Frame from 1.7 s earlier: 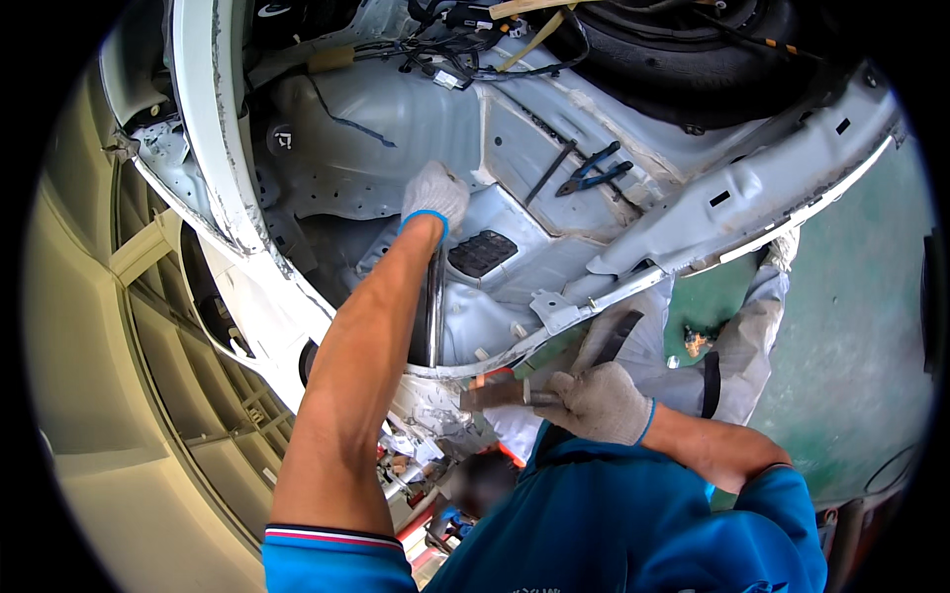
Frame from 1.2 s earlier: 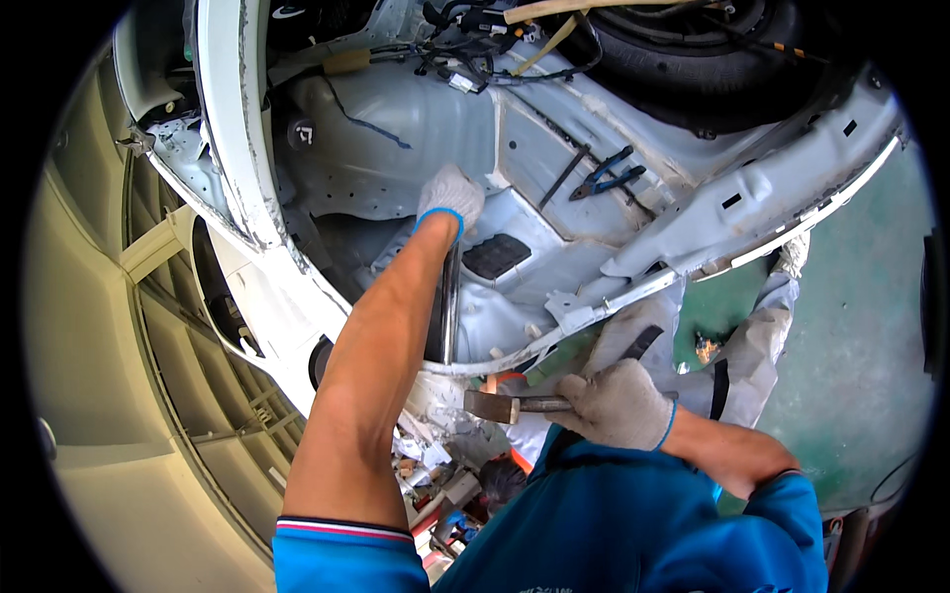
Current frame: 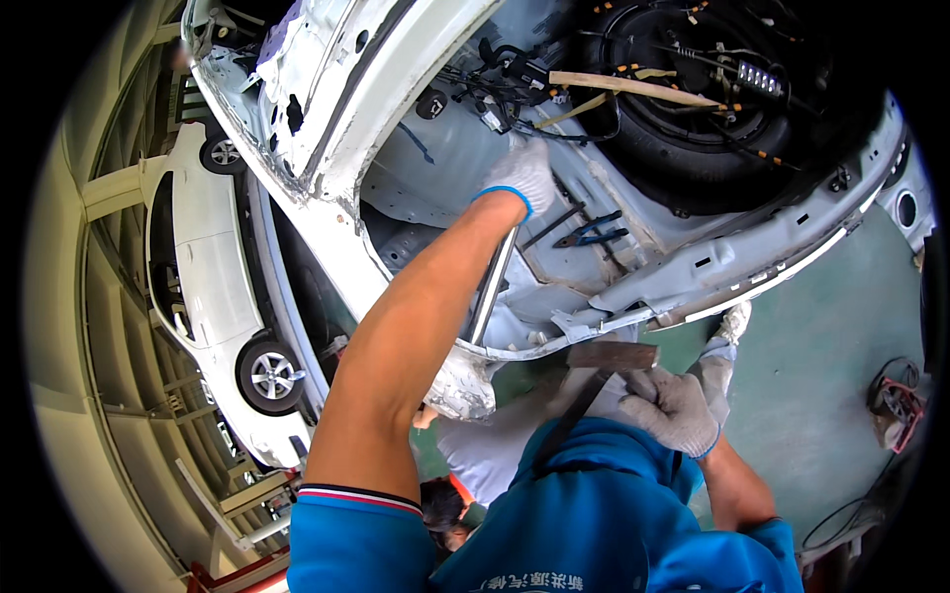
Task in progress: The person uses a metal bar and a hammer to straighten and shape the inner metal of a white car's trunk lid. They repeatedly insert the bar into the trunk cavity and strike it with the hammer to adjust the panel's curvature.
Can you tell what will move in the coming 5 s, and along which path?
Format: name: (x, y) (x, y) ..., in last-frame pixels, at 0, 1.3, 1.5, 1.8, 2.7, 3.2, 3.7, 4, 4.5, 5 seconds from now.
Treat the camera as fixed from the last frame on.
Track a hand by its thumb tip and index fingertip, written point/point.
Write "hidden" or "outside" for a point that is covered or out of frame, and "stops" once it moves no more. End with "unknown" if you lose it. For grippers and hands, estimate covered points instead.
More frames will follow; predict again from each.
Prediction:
steel body hammer: (632, 377) (769, 335) (791, 342) (745, 374) (742, 337) (785, 239) (762, 236) (751, 247) (734, 262) (738, 250)
flat-tipped metal bar: (497, 267) (764, 409) (767, 404) (689, 432) (730, 364) (783, 264) (766, 261) (760, 273) (744, 282) (747, 270)
left hand: (541, 174)/(535, 162) (773, 483)/(801, 479) (777, 522)/(784, 513) (708, 529)/(730, 526) (456, 387)/(415, 379) (463, 427)/(437, 403) (481, 413)/(476, 410) (514, 418)/(493, 410) (487, 434)/(481, 423) (449, 410)/(432, 403)
right hand: (625, 404)/(637, 391) (765, 372)/(758, 355) (768, 382)/(760, 362) (723, 427)/(721, 400) (737, 401)/(729, 378) (794, 293)/(784, 275) (778, 285)/(767, 274) (767, 296)/(759, 288) (756, 309)/(747, 298) (756, 298)/(747, 287)

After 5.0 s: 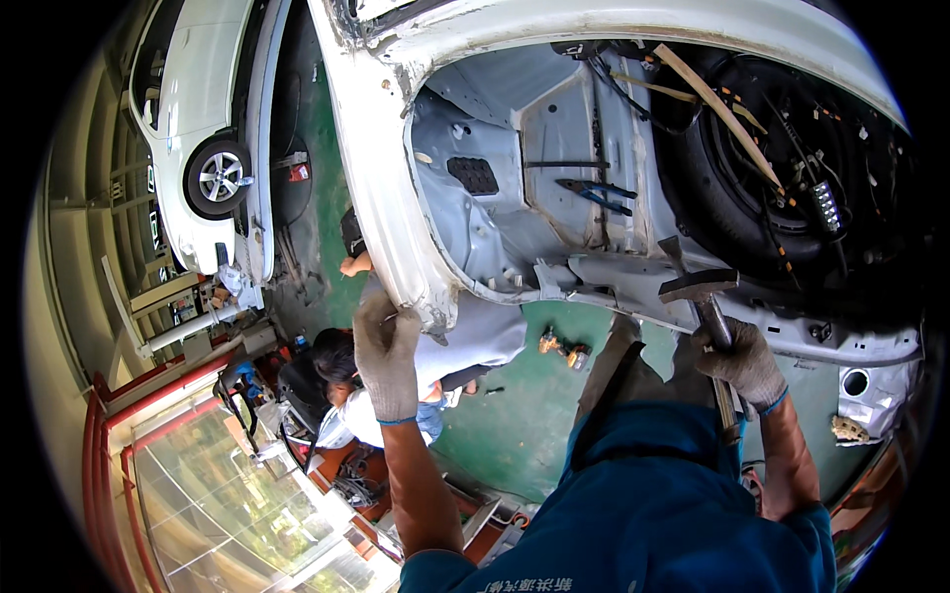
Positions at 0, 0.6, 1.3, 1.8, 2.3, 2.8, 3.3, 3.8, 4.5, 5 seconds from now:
steel body hammer: (714, 320) (718, 315) (626, 196) (603, 160) (628, 348) (498, 352) (465, 334) (481, 336) (456, 337) (482, 370)
flat-tipped metal bar: (710, 341) (715, 338) (638, 179) (584, 141) (597, 158) stops
left hand: (407, 313)/(392, 296) (435, 339)/(418, 306) (384, 206)/(342, 170) (392, 194)/(345, 158) (390, 188)/(387, 142) (379, 186)/(386, 147) stops
right hand: (702, 365)/(701, 349) (708, 358)/(706, 341) (652, 207)/(643, 198) (606, 164)/(606, 159) (591, 372)/(583, 336) (481, 376)/(486, 351) (452, 349)/(468, 326) (465, 356)/(478, 336) (453, 356)/(466, 340) (456, 359)/(466, 345)

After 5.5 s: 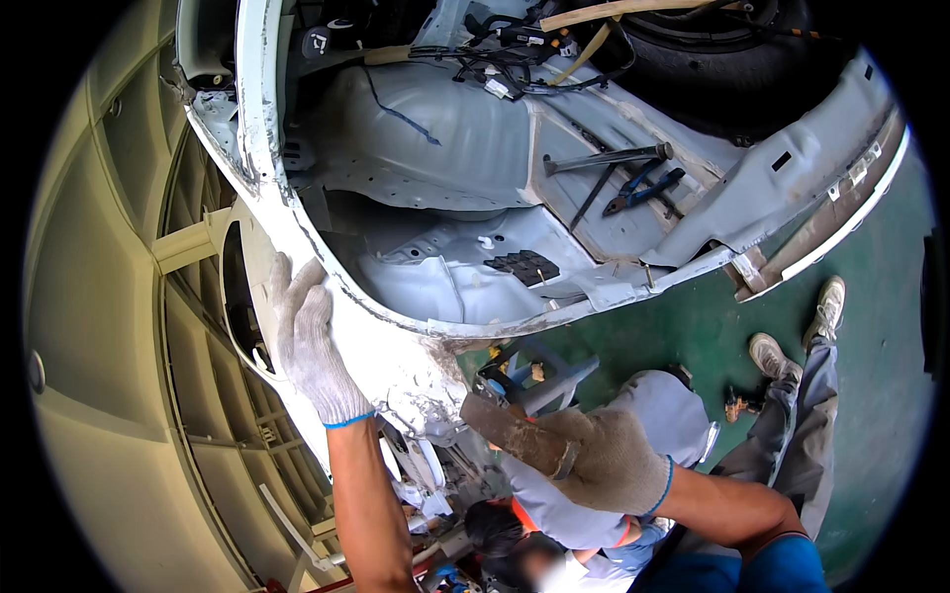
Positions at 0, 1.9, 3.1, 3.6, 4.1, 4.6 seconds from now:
steel body hammer: (525, 440) (657, 400) (523, 425) (604, 413) (520, 417) (528, 426)
left hand: (315, 292)/(318, 261) (337, 304)/(324, 275) (331, 304)/(318, 277) stops
right hand: (540, 463)/(540, 433) (530, 471)/(526, 446) (525, 466)/(547, 439) (523, 454)/(535, 422) (523, 450)/(540, 439) (529, 464)/(530, 430)

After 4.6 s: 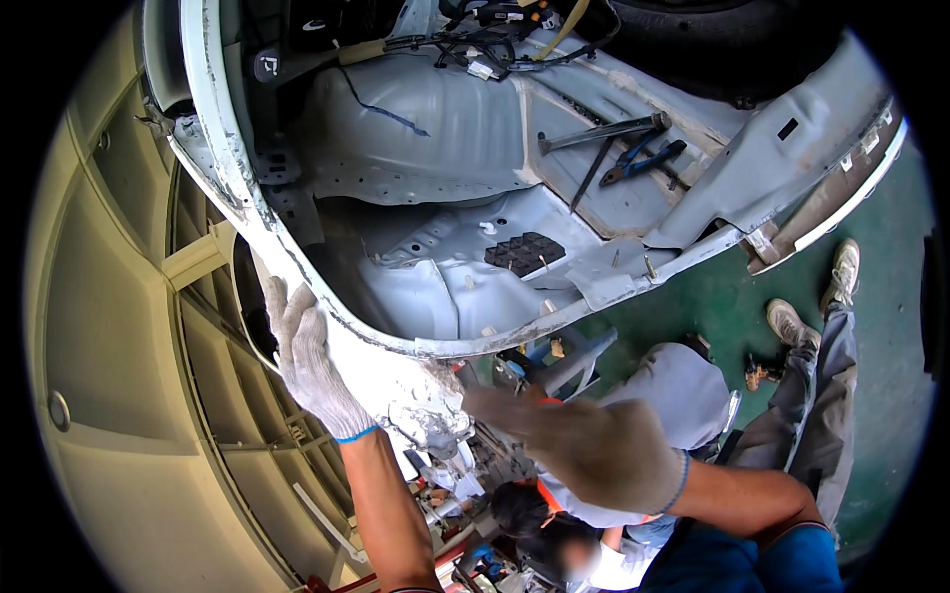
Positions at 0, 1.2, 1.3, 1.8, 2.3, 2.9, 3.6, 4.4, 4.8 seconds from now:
steel body hammer: (537, 423) (603, 401) (617, 393) (700, 411) (855, 411) hidden hidden hidden hidden
left hand: (327, 318)/(315, 293) (313, 312)/(316, 285) (314, 308)/(318, 280) (321, 306)/(297, 280) (734, 421)/(730, 410) (559, 335)/(586, 299) (400, 375)/(492, 350) (489, 430)/(496, 400) (491, 426)/(492, 391)
right hand: (540, 461)/(540, 426) (590, 436)/(606, 410) (608, 434)/(623, 406) (694, 451)/(724, 424) (841, 444)/(867, 420) unknown

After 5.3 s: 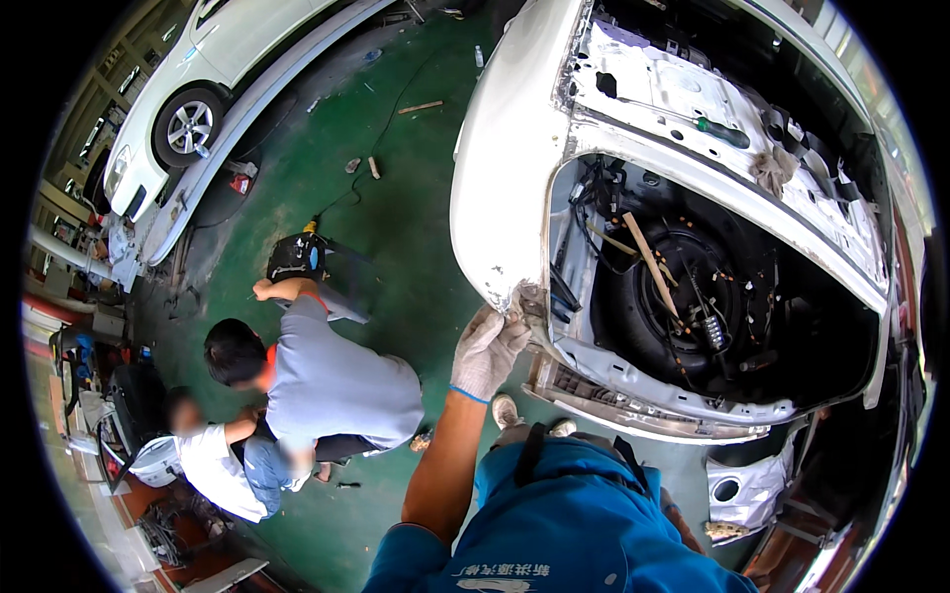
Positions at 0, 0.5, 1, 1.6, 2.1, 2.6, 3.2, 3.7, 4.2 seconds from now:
steel body hammer: (641, 459) (645, 449) (594, 411) (528, 384) (539, 351) (523, 386) (534, 374) (556, 334) (536, 369)
left hand: (489, 316)/(502, 304) (503, 319)/(510, 302) (479, 297)/(495, 289) (488, 247)/(488, 241) (489, 250)/(487, 243) (489, 247)/(490, 241) (488, 247)/(488, 242) (486, 249)/(486, 243) (480, 251)/(481, 244)
right hand: (641, 493)/(643, 494) (643, 472)/(649, 466) (594, 433)/(601, 406) (547, 395)/(539, 354) (552, 376)/(547, 339) (545, 393)/(542, 358) (550, 391)/(567, 362) (556, 372)/(568, 344) (551, 382)/(567, 355)

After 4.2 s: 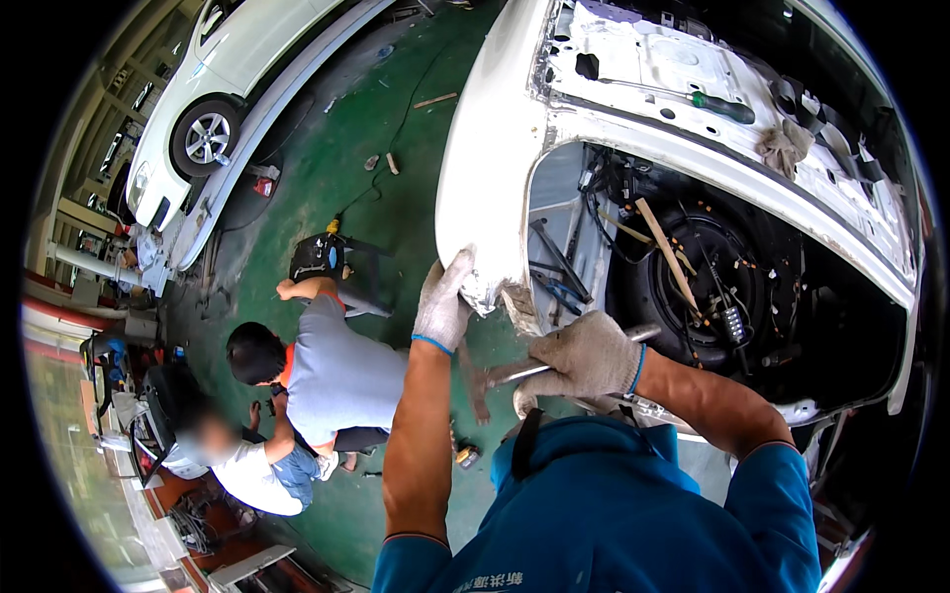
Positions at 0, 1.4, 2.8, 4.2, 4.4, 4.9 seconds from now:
steel body hammer: (520, 369) (493, 339) (520, 385) (504, 348) (557, 359) (505, 335)
left hand: (465, 250)/(473, 241) (489, 227)/(438, 187) (491, 224)/(449, 183) (491, 232)/(483, 181) stops
right hand: (532, 384)/(555, 355) (485, 359)/(483, 340) (503, 405)/(517, 375) (481, 358)/(487, 331) (501, 354)/(499, 328) (490, 349)/(490, 330)

